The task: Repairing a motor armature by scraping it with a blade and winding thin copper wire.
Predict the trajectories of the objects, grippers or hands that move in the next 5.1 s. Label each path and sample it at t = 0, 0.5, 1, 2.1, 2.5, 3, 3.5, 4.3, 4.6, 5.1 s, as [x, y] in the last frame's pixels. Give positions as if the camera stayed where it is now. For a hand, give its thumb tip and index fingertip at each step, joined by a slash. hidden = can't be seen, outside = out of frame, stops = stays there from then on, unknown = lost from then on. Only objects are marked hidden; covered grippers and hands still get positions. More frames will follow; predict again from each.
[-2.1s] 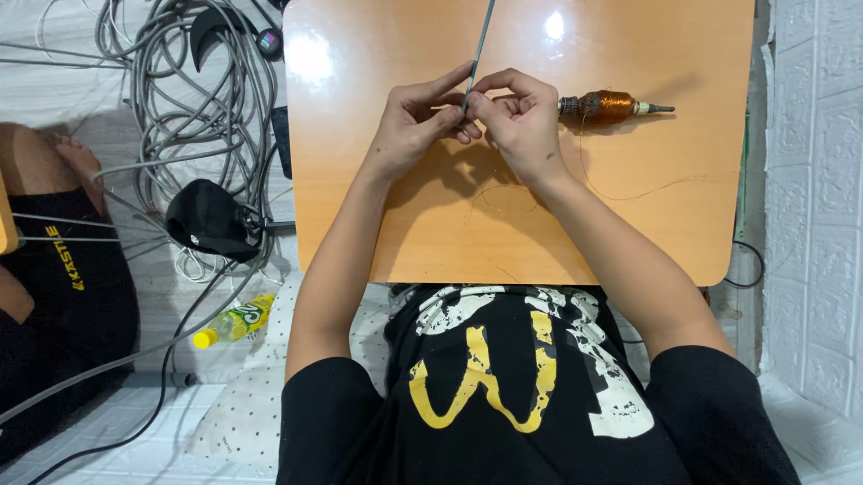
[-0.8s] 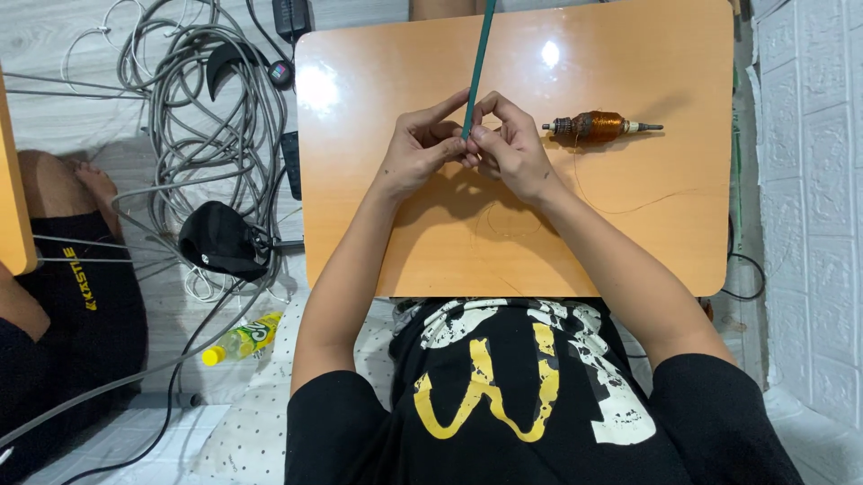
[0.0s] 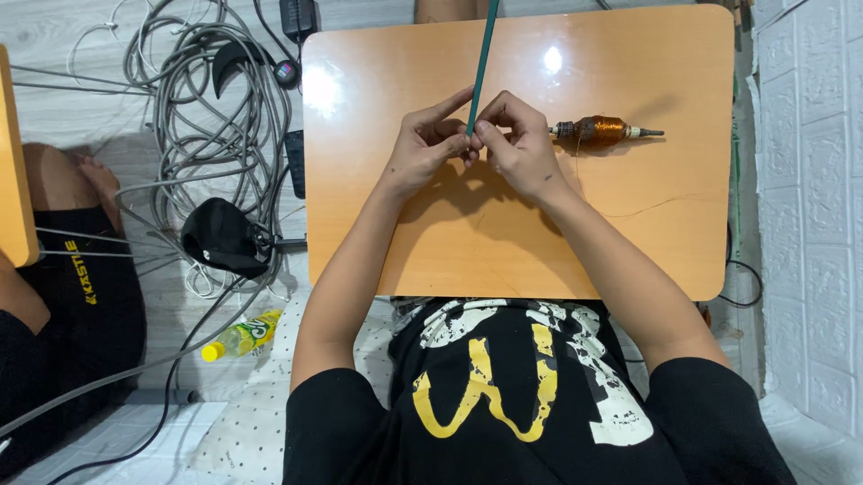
teal hacksaw blade: [485, 48] [489, 46] [503, 41] [620, 57] [556, 58] [529, 70] [386, 101] [450, 234] [450, 195] [407, 126]
thin copper wire: [494, 210] [493, 207] [491, 206] [493, 210] [492, 210] [498, 216] [498, 211] [491, 210] [499, 186] [525, 173]
left hand: [472, 137]/[473, 89] [469, 139]/[472, 91] [471, 141]/[478, 95] [460, 123]/[475, 113] [479, 142]/[482, 109] [467, 134]/[475, 130] [285, 79]/[291, 66] [465, 139]/[465, 138] [462, 75]/[467, 90] outside/[435, 4]
right hand: [476, 123]/[480, 133] [472, 128]/[470, 118] [476, 130]/[464, 118] [476, 127]/[467, 127] [486, 121]/[480, 134] [481, 130]/[474, 143] [497, 136]/[505, 141] [480, 127]/[484, 126] [479, 64]/[487, 65] [499, 8]/[506, 17]

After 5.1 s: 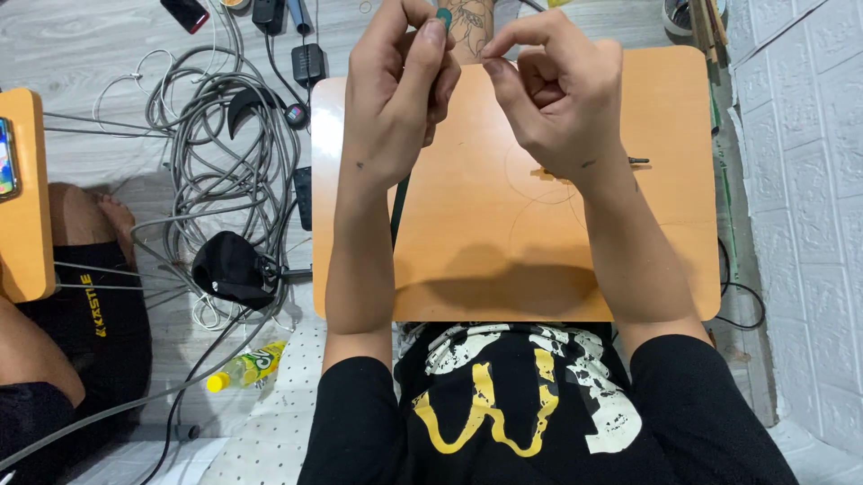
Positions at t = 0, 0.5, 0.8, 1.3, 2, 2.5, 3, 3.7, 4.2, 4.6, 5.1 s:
teal hacksaw blade: [411, 155] [418, 181] [389, 173] [385, 169] [379, 176] [397, 130] [412, 111] hidden hidden [338, 105] [433, 167]
thin copper wire: [519, 195] [520, 197] [530, 203] [534, 205] [534, 214] [531, 222] stops
left hand: [434, 25]/[435, 53] [465, 77]/[465, 79] [468, 85]/[469, 87] [456, 79]/[461, 73] [439, 106]/[436, 119] [453, 132]/[456, 124] [452, 129]/[453, 124] [449, 127]/[445, 129] [432, 121]/[420, 126] [380, 106]/[377, 99] [457, 91]/[491, 89]
right hand: [490, 55]/[496, 62] [490, 66]/[492, 69] [489, 70]/[489, 73] [490, 74]/[486, 79] [485, 109]/[486, 114] [476, 112]/[483, 113] [478, 111]/[483, 113] [478, 116]/[477, 125] [471, 113]/[473, 126] [481, 107]/[486, 113] [497, 95]/[506, 102]

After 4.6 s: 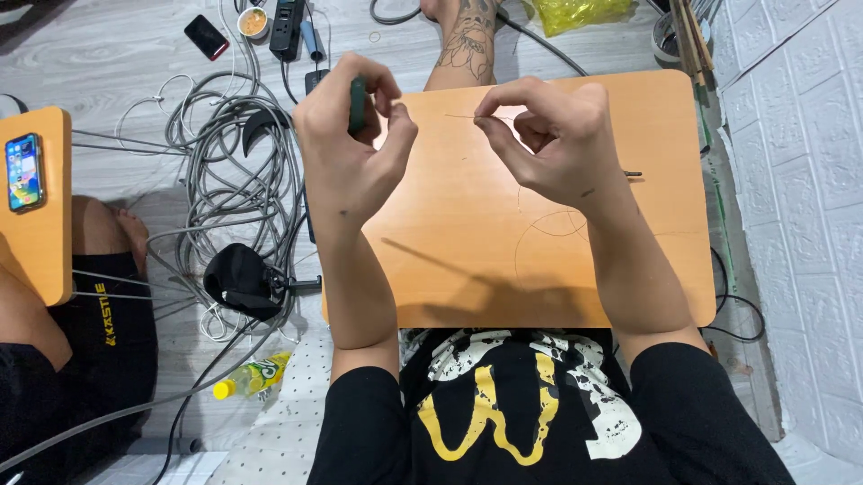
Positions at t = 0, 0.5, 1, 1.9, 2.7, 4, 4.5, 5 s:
teal hacksaw blade: [357, 110] [440, 166] [431, 159] [426, 186] [384, 170] [365, 171] [378, 184] [348, 183]
thin copper wire: [533, 225] [530, 220] [526, 221] [536, 225] [533, 213] [531, 221] [524, 217] [448, 169]
left hand: [394, 113]/[392, 105] [462, 99]/[492, 97] [460, 100]/[476, 138] [486, 146]/[456, 185] [453, 102]/[439, 140] [440, 110]/[437, 143] [462, 168]/[445, 200] [423, 132]/[428, 162]
right hand: [483, 116]/[487, 121] [497, 104]/[505, 109] [497, 105]/[512, 110] [496, 124]/[510, 124] [484, 134]/[490, 134] [471, 145]/[476, 146] [459, 122]/[467, 124] [458, 180]/[459, 182]

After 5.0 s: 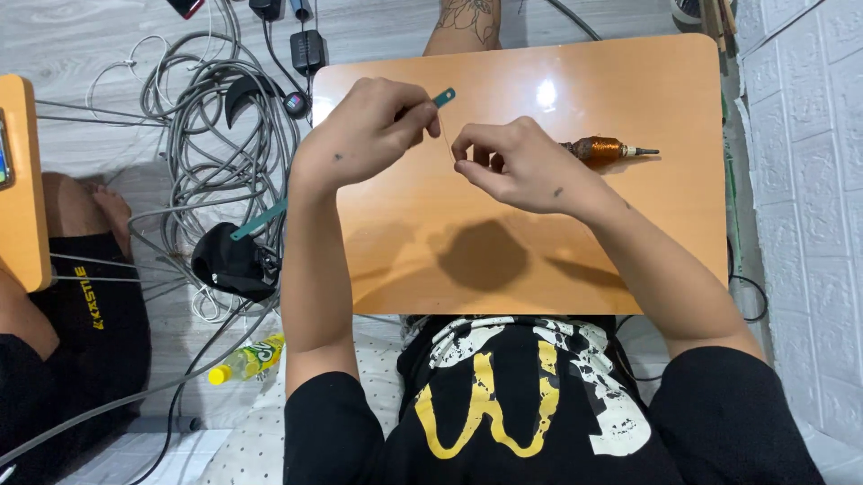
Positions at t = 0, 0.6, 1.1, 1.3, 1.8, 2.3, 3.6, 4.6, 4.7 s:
teal hacksaw blade: [340, 167] [351, 200] [372, 196] [348, 194] [361, 196] [376, 206] [385, 200] [359, 190] [376, 197]
thin copper wire: [450, 151] [464, 174] [464, 177] [462, 183] [460, 173] [465, 181] [466, 185] [460, 188] [461, 201]
left hand: [424, 109]/[428, 143] [439, 161]/[442, 184] [452, 196]/[441, 218] [437, 169]/[437, 191] [449, 193]/[440, 214] [458, 198]/[448, 222] [459, 206]/[461, 224] [441, 168]/[443, 188] [452, 197]/[450, 218]
right hand: [462, 163]/[463, 166] [476, 180]/[468, 184] [475, 156]/[473, 155] [477, 185]/[468, 191] [472, 160]/[469, 159] [468, 164]/[463, 167] [478, 169]/[471, 168] [467, 191]/[468, 198] [463, 185]/[465, 194]

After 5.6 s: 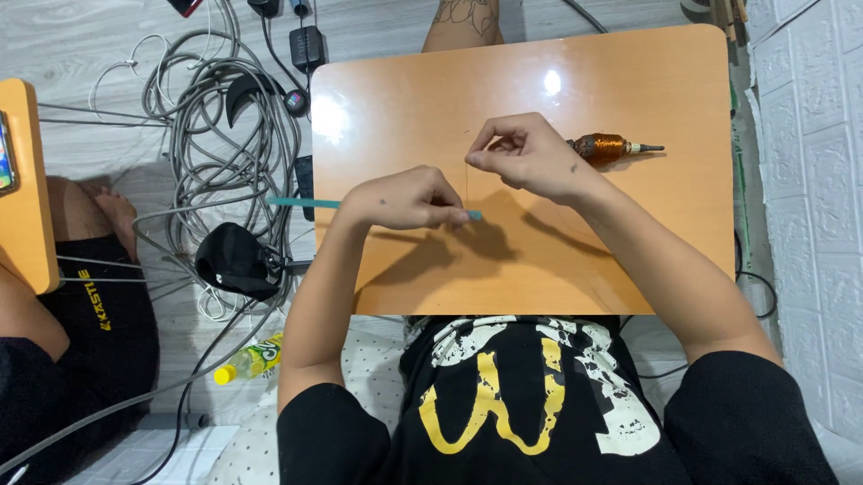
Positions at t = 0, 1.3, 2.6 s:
teal hacksaw blade: [374, 207] [377, 187] [380, 202]
thin copper wire: [467, 186] [461, 161] [476, 196]
left hand: [461, 214]/[457, 232] [439, 134]/[448, 155] [464, 208]/[468, 223]
right hand: [473, 158]/[472, 160] [477, 181]/[472, 184] [479, 175]/[475, 173]

